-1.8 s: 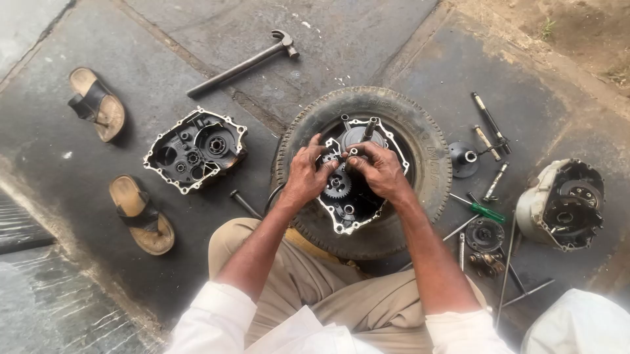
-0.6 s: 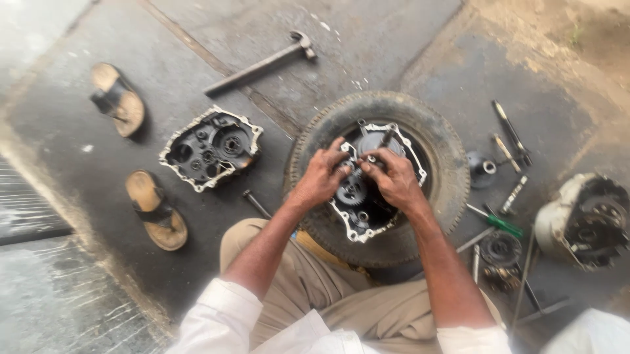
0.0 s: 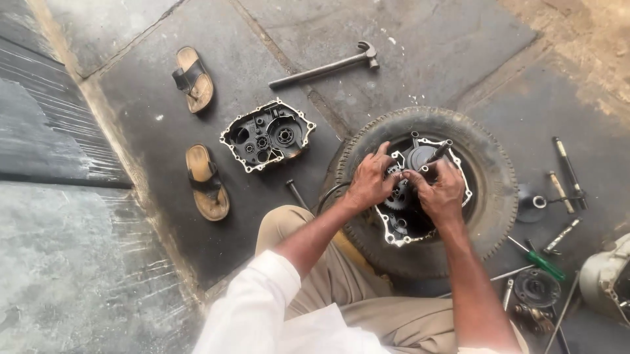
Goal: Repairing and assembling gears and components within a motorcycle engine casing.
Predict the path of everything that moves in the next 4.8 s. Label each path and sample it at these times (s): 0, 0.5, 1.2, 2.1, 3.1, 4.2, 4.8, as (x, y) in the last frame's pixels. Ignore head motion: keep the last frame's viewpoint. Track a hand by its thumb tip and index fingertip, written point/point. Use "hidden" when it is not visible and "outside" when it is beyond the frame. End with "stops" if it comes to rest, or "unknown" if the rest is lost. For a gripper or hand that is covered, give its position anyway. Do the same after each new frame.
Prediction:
left hand: (399, 181)/(390, 168) (403, 187)/(391, 170) (403, 186)/(390, 167) (400, 184)/(387, 168) (401, 181)/(387, 158) stops
right hand: (409, 179)/(421, 174) (408, 180)/(422, 176) (409, 181)/(417, 175) (406, 180)/(417, 178) (413, 179)/(419, 164) (408, 181)/(419, 172) (403, 180)/(408, 171)

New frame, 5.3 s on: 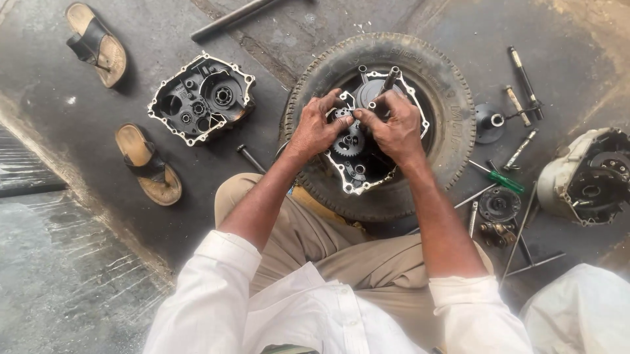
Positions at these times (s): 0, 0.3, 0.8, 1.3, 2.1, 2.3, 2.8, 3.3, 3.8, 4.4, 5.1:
left hand: (354, 122)/(343, 99) (354, 121)/(341, 94) (355, 143)/(351, 135) (355, 145)/(352, 140) (354, 143)/(351, 142) (355, 144)/(352, 143) (354, 139)/(351, 133) (357, 138)/(354, 133) stops
right hand: (359, 113)/(369, 108) (362, 112)/(362, 103) (364, 108)/(367, 97) (366, 116)/(371, 96) (366, 112)/(370, 95) (358, 113)/(372, 109) (355, 111)/(372, 98) (366, 110)/(366, 89) (365, 112)/(361, 101) (362, 108)/(375, 98) (363, 105)/(372, 101)

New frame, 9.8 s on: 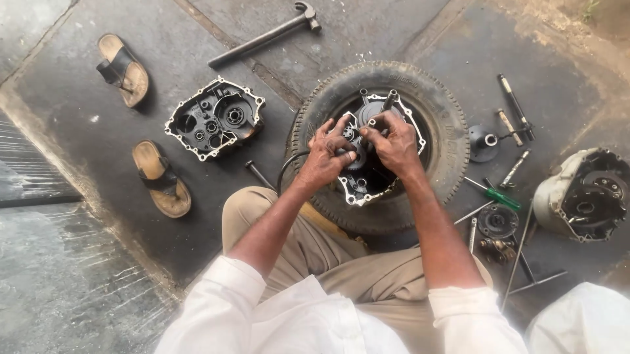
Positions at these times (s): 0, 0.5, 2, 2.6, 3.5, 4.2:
left hand: (356, 158)/(354, 155) (355, 158)/(353, 158) (356, 139)/(340, 130) (354, 136)/(352, 128) (349, 140)/(350, 122) (347, 132)/(348, 123)
right hand: (360, 131)/(368, 125) (360, 130)/(371, 124) (366, 132)/(366, 122) (364, 130)/(366, 118) (361, 128)/(365, 122) (374, 129)/(373, 110)

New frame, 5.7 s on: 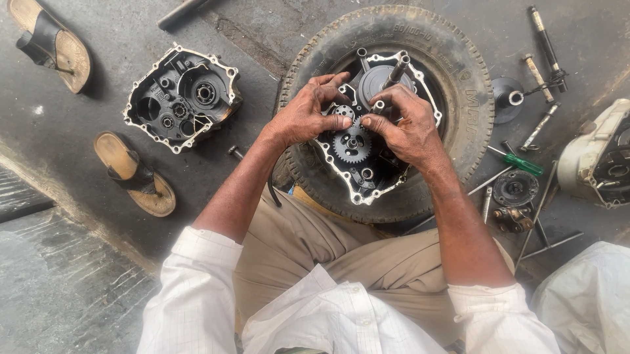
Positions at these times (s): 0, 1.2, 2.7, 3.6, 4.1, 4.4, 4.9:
left hand: (351, 129)/(348, 103) (357, 136)/(336, 116) (349, 130)/(345, 111) stops

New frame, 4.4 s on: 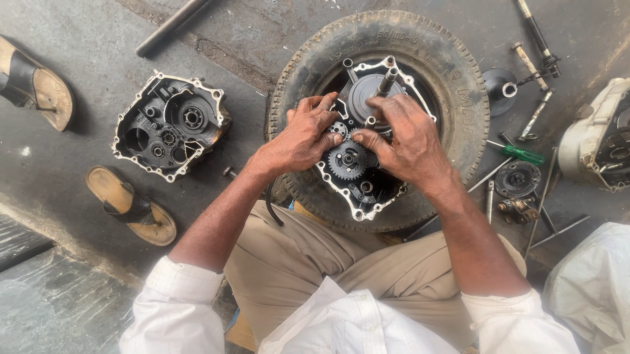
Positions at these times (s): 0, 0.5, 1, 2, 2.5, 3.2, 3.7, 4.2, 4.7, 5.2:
left hand: (341, 142)/(338, 122) (341, 141)/(337, 118) (346, 137)/(329, 118) (343, 139)/(335, 116) (341, 138)/(331, 116) (352, 140)/(325, 117) (348, 137)/(327, 116) (348, 137)/(332, 116) (357, 133)/(337, 119) (352, 125)/(330, 112)
right hand: (358, 135)/(364, 105) (357, 133)/(368, 107) (357, 129)/(364, 109) (358, 130)/(368, 111) (362, 126)/(368, 111) (361, 122)/(369, 107) (364, 125)/(365, 108) (372, 126)/(365, 108) (380, 127)/(372, 112) (371, 114)/(365, 98)

